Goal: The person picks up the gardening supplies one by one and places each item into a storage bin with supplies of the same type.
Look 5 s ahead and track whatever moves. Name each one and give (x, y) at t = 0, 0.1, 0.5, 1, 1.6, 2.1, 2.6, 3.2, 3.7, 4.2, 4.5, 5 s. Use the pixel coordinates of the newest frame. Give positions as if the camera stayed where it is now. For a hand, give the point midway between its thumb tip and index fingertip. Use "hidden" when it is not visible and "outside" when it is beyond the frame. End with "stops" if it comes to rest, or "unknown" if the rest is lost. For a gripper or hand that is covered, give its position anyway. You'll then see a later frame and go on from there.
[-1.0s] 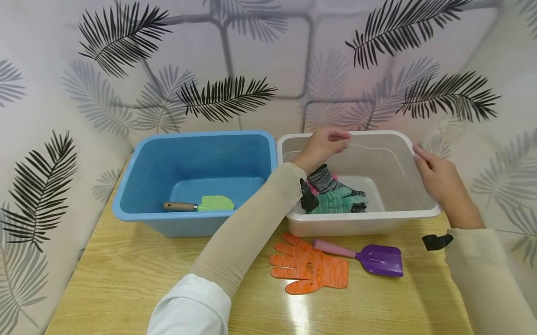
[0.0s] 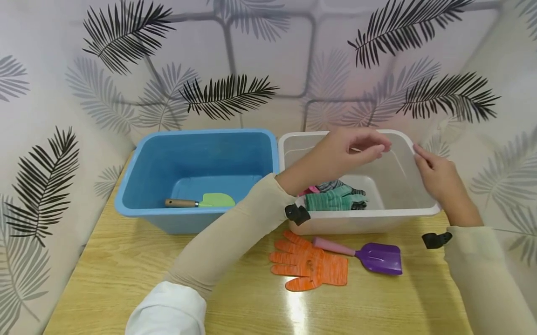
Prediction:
orange gardening glove: (309, 263) (309, 263) (309, 263) (309, 263) (309, 263) (304, 257) (306, 258) (304, 257) (297, 259) (300, 264) (346, 269) (345, 259)
left hand: (378, 151) (378, 165) (367, 220) (348, 255) (332, 274) (332, 274) (333, 271) (331, 272) (325, 278) (324, 271) (340, 256) (353, 241)

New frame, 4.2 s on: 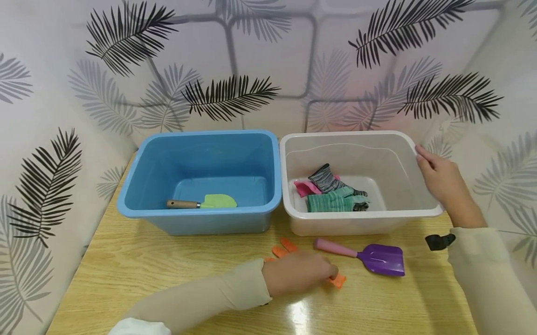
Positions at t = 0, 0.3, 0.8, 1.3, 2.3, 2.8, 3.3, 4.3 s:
orange gardening glove: (302, 263) (349, 267) (347, 256) (368, 175) (347, 142) (347, 167) (347, 175) (351, 196)
left hand: (326, 272) (343, 257) (356, 240) (365, 156) (346, 124) (347, 144) (342, 150) (348, 156)

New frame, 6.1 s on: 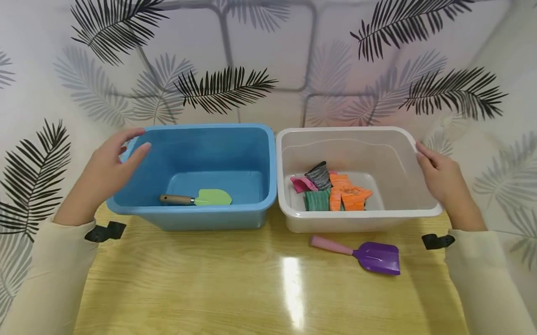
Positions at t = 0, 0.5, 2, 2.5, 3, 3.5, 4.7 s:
left hand: (160, 140) (139, 153) (139, 157) stops
right hand: (409, 147) (409, 148) (408, 149) (427, 150) (412, 180) (353, 237) (334, 241)

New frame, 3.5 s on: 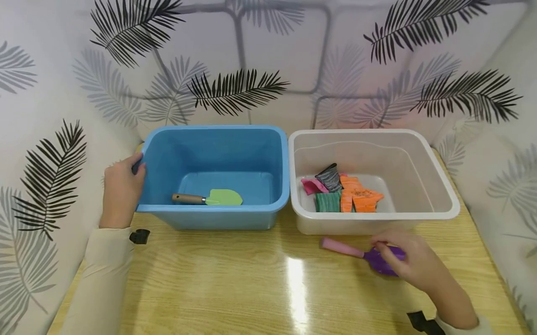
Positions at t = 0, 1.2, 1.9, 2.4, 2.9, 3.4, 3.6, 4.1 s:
purple scoop with pink handle: (370, 257) (365, 253) (347, 264) (335, 277) (343, 259) (341, 205) (328, 174) (265, 132)
right hand: (366, 239) (345, 243) (333, 259) (328, 268) (339, 252) (339, 202) (327, 170) (257, 128)

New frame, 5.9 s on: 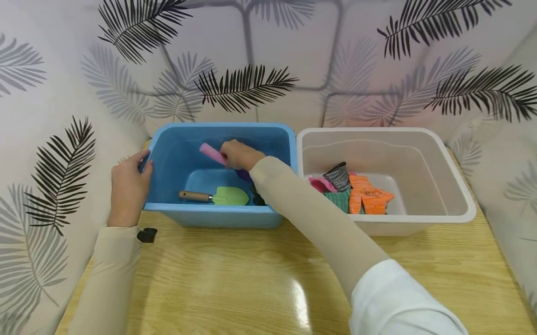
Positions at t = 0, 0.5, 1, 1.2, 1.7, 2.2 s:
purple scoop with pink handle: (230, 164) (231, 167) (233, 181) stops
right hand: (229, 165) (231, 168) (231, 168) (230, 168) (224, 158) (321, 126)

